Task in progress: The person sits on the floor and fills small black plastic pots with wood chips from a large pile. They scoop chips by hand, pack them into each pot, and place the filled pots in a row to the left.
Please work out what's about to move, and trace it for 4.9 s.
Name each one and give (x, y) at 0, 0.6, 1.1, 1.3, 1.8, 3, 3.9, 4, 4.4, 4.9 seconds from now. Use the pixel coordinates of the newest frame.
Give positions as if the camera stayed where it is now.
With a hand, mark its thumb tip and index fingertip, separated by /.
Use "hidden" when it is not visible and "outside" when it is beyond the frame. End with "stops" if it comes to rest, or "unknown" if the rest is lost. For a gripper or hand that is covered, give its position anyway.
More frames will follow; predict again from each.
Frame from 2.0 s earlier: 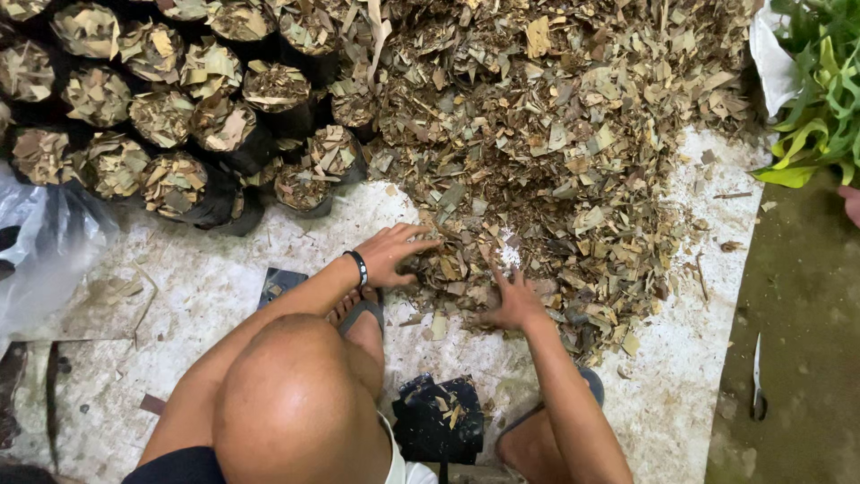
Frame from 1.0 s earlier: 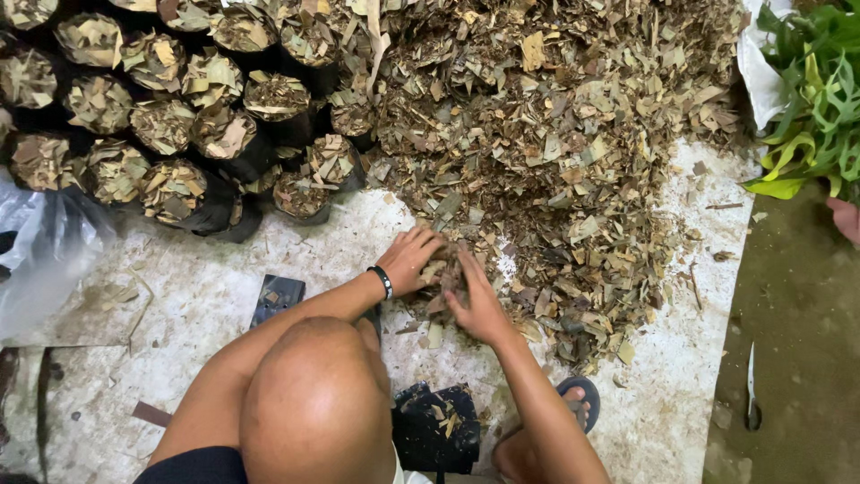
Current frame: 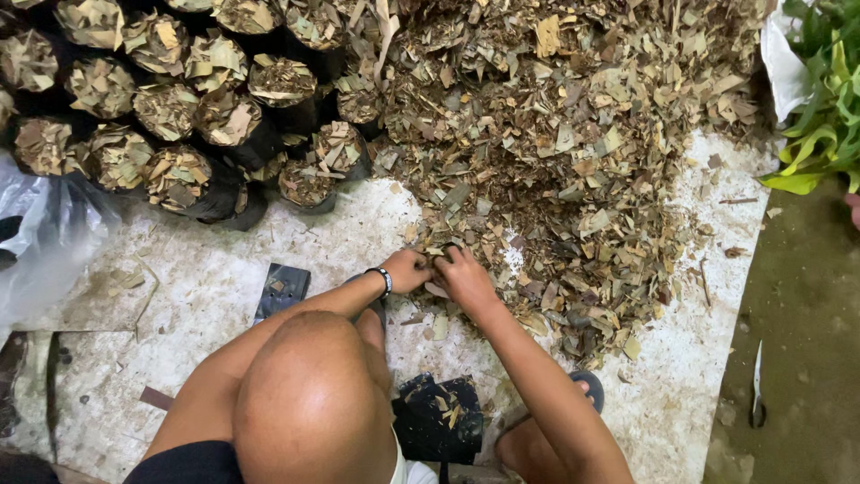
left hand: (432, 273)/(427, 270) (435, 275)/(425, 279) (434, 287)/(425, 292) (427, 287)/(416, 288) (428, 259)/(425, 247) (424, 265)/(417, 271) (434, 255)/(429, 251) (430, 237)/(427, 236) (430, 269)/(418, 279) (427, 275)/(417, 283)
right hand: (437, 276)/(439, 261) (442, 280)/(442, 255) (439, 277)/(437, 254) (437, 274)/(437, 249) (451, 272)/(439, 248) (446, 256)/(427, 246) (436, 289)/(436, 263) (452, 278)/(440, 261) (444, 261)/(428, 256) (444, 303)/(427, 270)

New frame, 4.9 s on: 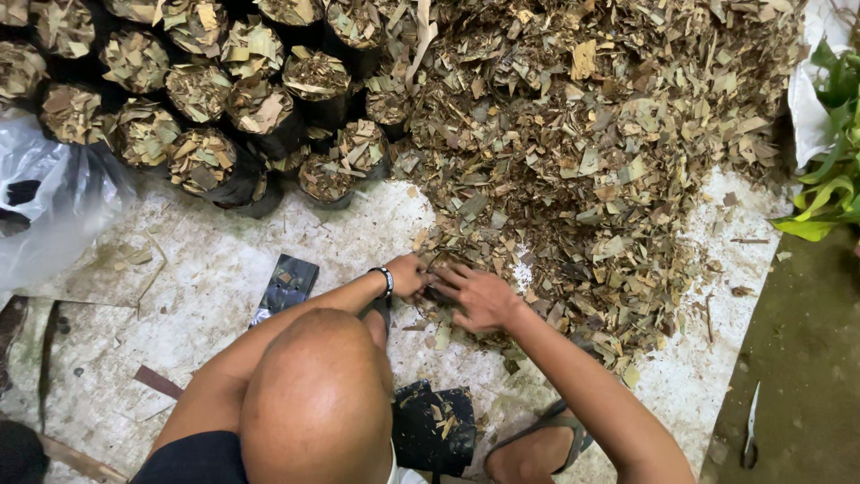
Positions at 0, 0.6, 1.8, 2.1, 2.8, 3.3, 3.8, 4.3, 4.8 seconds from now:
small black plastic pot: (442, 281) (440, 282) (454, 287) (457, 285) (460, 285) (457, 292) (453, 287) (453, 289) (448, 284)
left hand: (432, 279)/(421, 287) (430, 274)/(418, 267) (465, 265)/(461, 259) (462, 270)/(462, 252) (450, 271)/(454, 262) (429, 255)/(434, 250) (437, 271)/(434, 263) (436, 276)/(434, 269) (427, 265)/(427, 262)
right hand: (449, 311)/(435, 276) (463, 296)/(438, 281) (464, 294)/(471, 271) (461, 291)/(469, 272) (466, 294)/(471, 277) (473, 288)/(471, 268) (450, 309)/(448, 278) (435, 316)/(449, 281) (423, 326)/(425, 289)

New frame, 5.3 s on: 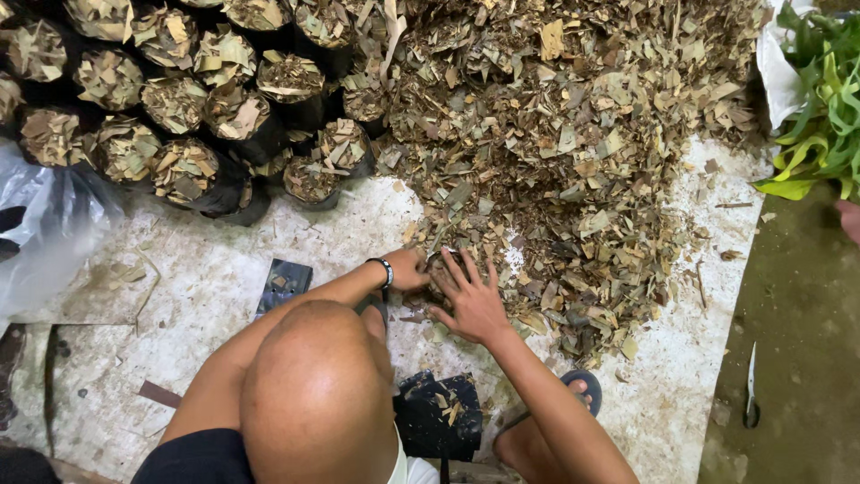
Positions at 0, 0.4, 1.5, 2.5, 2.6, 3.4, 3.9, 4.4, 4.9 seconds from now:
left hand: (430, 279)/(419, 273) (429, 278)/(420, 286) (448, 304)/(428, 316) (440, 295)/(433, 310) (438, 297)/(432, 311) (439, 268)/(426, 251) (452, 285)/(461, 282) (457, 287)/(461, 282) (450, 281)/(469, 260)
right hand: (430, 310)/(435, 275) (431, 315)/(433, 278) (460, 289)/(475, 245) (443, 297)/(472, 259) (442, 296)/(471, 259) (468, 280)/(474, 280) (473, 286)/(475, 290) (478, 281)/(483, 281) (477, 272)/(476, 268)

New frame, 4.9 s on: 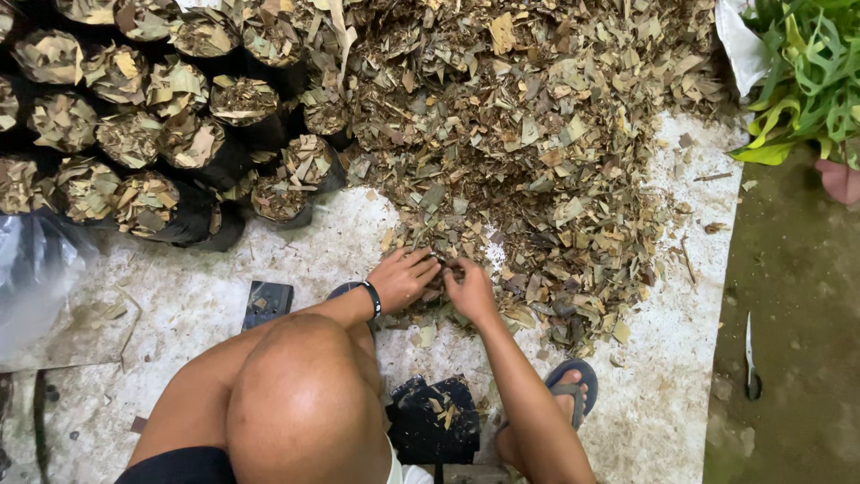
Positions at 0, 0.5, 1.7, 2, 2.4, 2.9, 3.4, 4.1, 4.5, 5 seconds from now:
left hand: (421, 286)/(437, 263) (422, 288)/(437, 265) (402, 262)/(399, 232) (398, 269)/(396, 267) (395, 260)/(391, 260) (391, 278)/(388, 272) (392, 274)/(388, 269) (388, 264)/(389, 265) (392, 264)/(388, 262) (400, 278)/(395, 276)
right hand: (447, 274)/(447, 270) (446, 268)/(448, 262) (423, 300)/(416, 269) (397, 316)/(397, 279) (414, 310)/(408, 288) (411, 301)/(395, 270) (404, 302)/(400, 271) (397, 306)/(398, 275) (398, 314)/(401, 278) (398, 328)/(408, 290)

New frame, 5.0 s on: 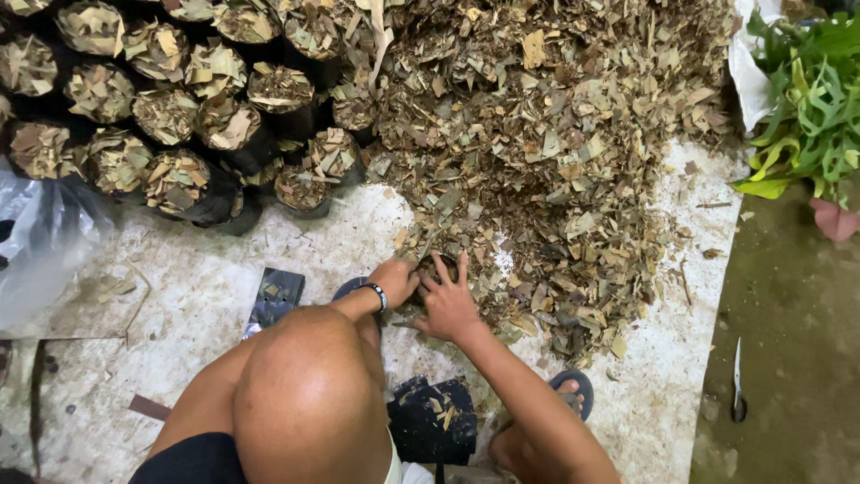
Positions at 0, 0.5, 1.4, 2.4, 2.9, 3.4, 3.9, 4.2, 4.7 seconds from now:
left hand: (417, 278)/(411, 276) (423, 274)/(420, 255) (431, 263)/(428, 250) (421, 270)/(414, 259) (418, 264)/(420, 255) (422, 262)/(435, 253) (419, 280)/(413, 272) (417, 278)/(412, 276) (398, 261)/(396, 253)
right hand: (415, 326)/(425, 290) (480, 253)/(502, 220) (494, 252)/(498, 218) (465, 260)/(468, 244) (426, 313)/(420, 274) (438, 284)/(430, 280) (452, 299)/(431, 276) (445, 291)/(419, 278) (437, 290)/(425, 274)

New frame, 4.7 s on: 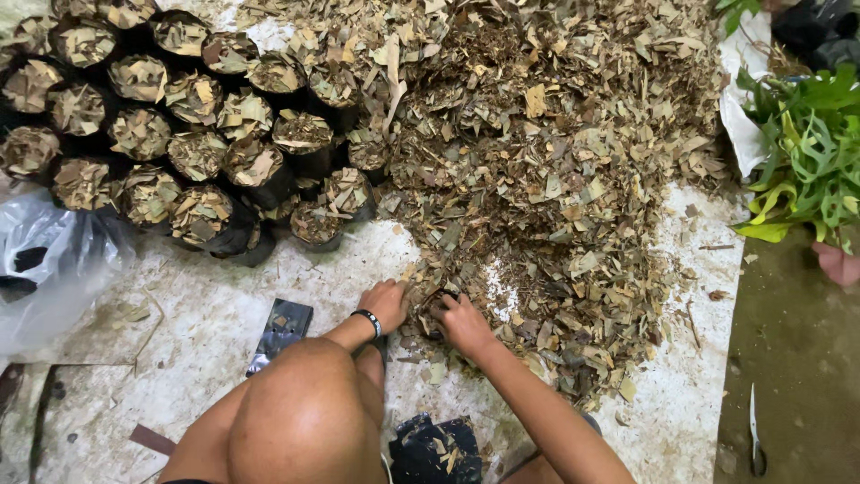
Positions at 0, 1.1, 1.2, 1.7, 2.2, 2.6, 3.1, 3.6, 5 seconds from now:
left hand: (406, 298)/(404, 291) (423, 326)/(415, 327) (421, 326)/(414, 325) (421, 325)/(416, 325) (424, 303)/(420, 300) (438, 326)/(430, 336) (441, 324)/(429, 349) (434, 327)/(424, 332) (451, 311)/(442, 290)
right hand: (444, 328)/(432, 311) (438, 319)/(418, 300) (445, 321)/(417, 308) (441, 333)/(439, 330) (464, 315)/(440, 302) (448, 333)/(434, 308) (452, 326)/(434, 308) (453, 327)/(445, 316) (466, 312)/(468, 308)

